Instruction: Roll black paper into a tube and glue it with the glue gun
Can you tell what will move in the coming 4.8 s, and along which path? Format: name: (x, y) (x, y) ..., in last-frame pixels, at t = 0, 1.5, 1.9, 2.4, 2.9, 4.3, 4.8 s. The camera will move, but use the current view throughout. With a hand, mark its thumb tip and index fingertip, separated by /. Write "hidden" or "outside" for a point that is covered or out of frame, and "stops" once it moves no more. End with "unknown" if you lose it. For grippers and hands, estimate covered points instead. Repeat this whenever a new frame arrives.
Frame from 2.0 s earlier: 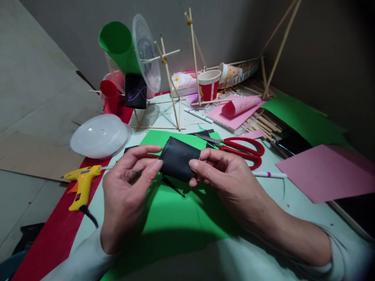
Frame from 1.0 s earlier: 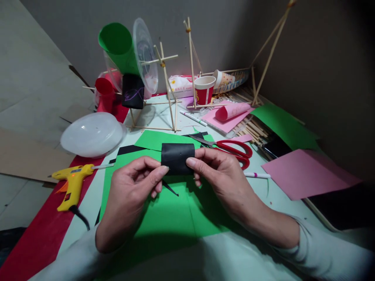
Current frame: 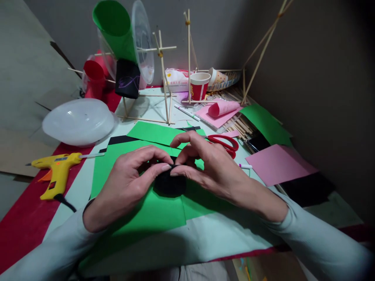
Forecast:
black paper tube: (170, 182) (168, 174) (167, 173) (169, 173) (170, 172) (174, 173) (175, 172)
left hand: (170, 162)/(173, 166) (167, 161)/(167, 158) (166, 159)/(166, 157) (166, 158)/(163, 156) (167, 160)/(165, 157) (167, 159)/(163, 160) (171, 163)/(169, 159)
right hand: (171, 172)/(171, 151) (172, 159)/(177, 159) (173, 160)/(178, 160) (172, 157)/(187, 161) (173, 160)/(185, 160) (175, 162)/(174, 166) (173, 160)/(175, 165)

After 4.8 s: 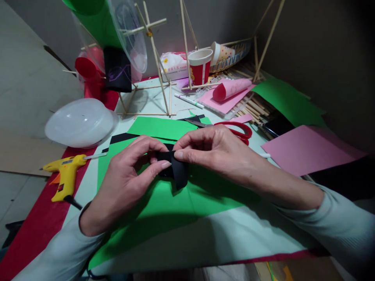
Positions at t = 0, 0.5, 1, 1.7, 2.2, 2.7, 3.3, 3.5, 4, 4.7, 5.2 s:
black paper tube: (175, 169) (169, 169) (169, 171) (168, 178) (172, 142) (168, 133) (171, 140) (170, 138) (168, 137) stops
left hand: (170, 159)/(167, 155) (164, 156)/(178, 149) (166, 161)/(178, 155) (169, 159)/(170, 165) (150, 142)/(146, 149) (161, 149)/(152, 145) (163, 156)/(165, 152) (162, 157)/(162, 154) (167, 162)/(161, 154) (163, 153)/(162, 155) (160, 148)/(151, 134)
right hand: (171, 156)/(175, 161) (168, 154)/(178, 160) (169, 157)/(180, 149) (161, 177)/(175, 160) (179, 136)/(189, 130) (182, 135)/(194, 132) (179, 137)/(191, 136) (181, 136)/(192, 137) (178, 134)/(193, 137) (174, 138)/(190, 142) (175, 136)/(192, 140)

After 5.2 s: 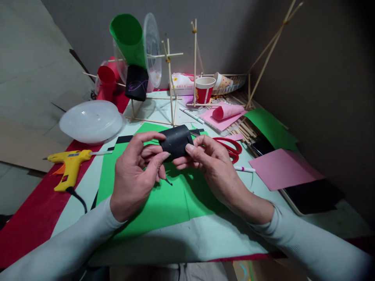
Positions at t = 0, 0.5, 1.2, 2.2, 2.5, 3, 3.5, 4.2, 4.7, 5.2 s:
black paper tube: (176, 143) (174, 141) (190, 160) (192, 150) (178, 148) (175, 149) (173, 148) (175, 145) (182, 147) (182, 150)
left hand: (169, 151)/(163, 140) (173, 155)/(166, 152) (179, 167)/(169, 176) (170, 145)/(168, 149) (173, 152)/(165, 157) (169, 152)/(164, 157) (166, 149)/(160, 159) (169, 153)/(162, 157) (172, 161)/(168, 162) (173, 162)/(168, 149)
right hand: (184, 144)/(195, 148) (178, 151)/(185, 157) (194, 177)/(199, 179) (205, 155)/(206, 154) (190, 155)/(196, 159) (186, 150)/(190, 148) (181, 146)/(188, 148) (184, 146)/(191, 149) (181, 153)/(184, 156) (183, 154)/(186, 163)

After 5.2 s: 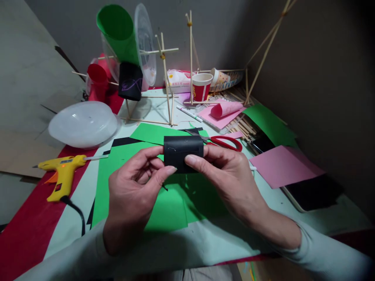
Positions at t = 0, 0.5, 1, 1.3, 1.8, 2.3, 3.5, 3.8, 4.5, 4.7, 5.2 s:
black paper tube: (183, 153) (180, 156) (180, 156) (181, 154) (179, 159) (182, 155) (173, 158) (174, 151) (185, 168) (187, 169) (193, 171)
left hand: (173, 166)/(168, 153) (163, 164)/(167, 171) (167, 163)/(169, 166) (169, 164)/(171, 183) (167, 168)/(166, 188) (169, 165)/(168, 164) (169, 158)/(160, 166) (176, 156)/(162, 160) (172, 157)/(171, 154) (175, 161)/(176, 151) (179, 174)/(186, 148)
right hand: (184, 158)/(187, 167) (178, 162)/(180, 165) (182, 161)/(179, 158) (190, 157)/(185, 160) (184, 161)/(184, 170) (180, 160)/(176, 157) (186, 155)/(199, 174) (185, 157)/(186, 160) (204, 187)/(193, 174) (214, 188)/(215, 151) (201, 189)/(210, 153)

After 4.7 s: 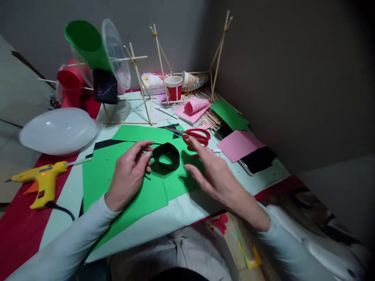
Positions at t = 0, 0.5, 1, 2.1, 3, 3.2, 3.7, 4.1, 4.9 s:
black paper tube: (166, 158) (171, 158) (153, 138) (127, 125) (150, 128) (149, 127) (155, 124) (159, 130) (156, 134)
left hand: (154, 152)/(155, 145) (158, 162)/(163, 141) (146, 150)/(149, 147) (124, 127)/(118, 121) (138, 132)/(138, 129) (138, 131)/(136, 127) (145, 134)/(141, 141) (155, 141)/(153, 141) (155, 142)/(154, 131)
right hand: (185, 167)/(183, 139) (178, 171)/(182, 142) (193, 178)/(195, 151) (195, 183)/(187, 169) (204, 166)/(195, 153) (193, 138)/(182, 144) (179, 109)/(174, 132) (178, 115)/(175, 135) (177, 121)/(176, 135)

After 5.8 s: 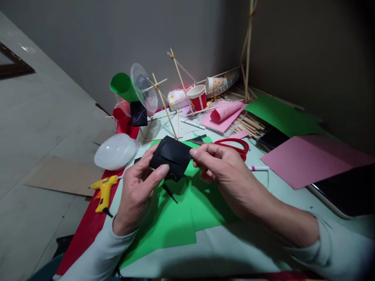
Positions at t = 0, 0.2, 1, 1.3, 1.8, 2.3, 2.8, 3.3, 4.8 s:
black paper tube: (171, 158) (166, 159) (179, 179) (180, 179) (180, 180) (182, 183) (168, 164) (173, 161) (172, 157)
left hand: (168, 164)/(170, 153) (163, 164)/(165, 150) (176, 180)/(181, 177) (178, 180)/(183, 176) (180, 173)/(179, 178) (183, 174)/(185, 177) (161, 155)/(162, 155) (167, 157)/(172, 155) (164, 170)/(175, 175)
right hand: (188, 149)/(195, 163) (182, 155)/(196, 163) (181, 165)/(182, 157) (183, 162)/(189, 154) (183, 166)/(186, 159) (187, 167)/(184, 171) (194, 145)/(192, 144) (172, 169)/(177, 173) (178, 156)/(183, 163)

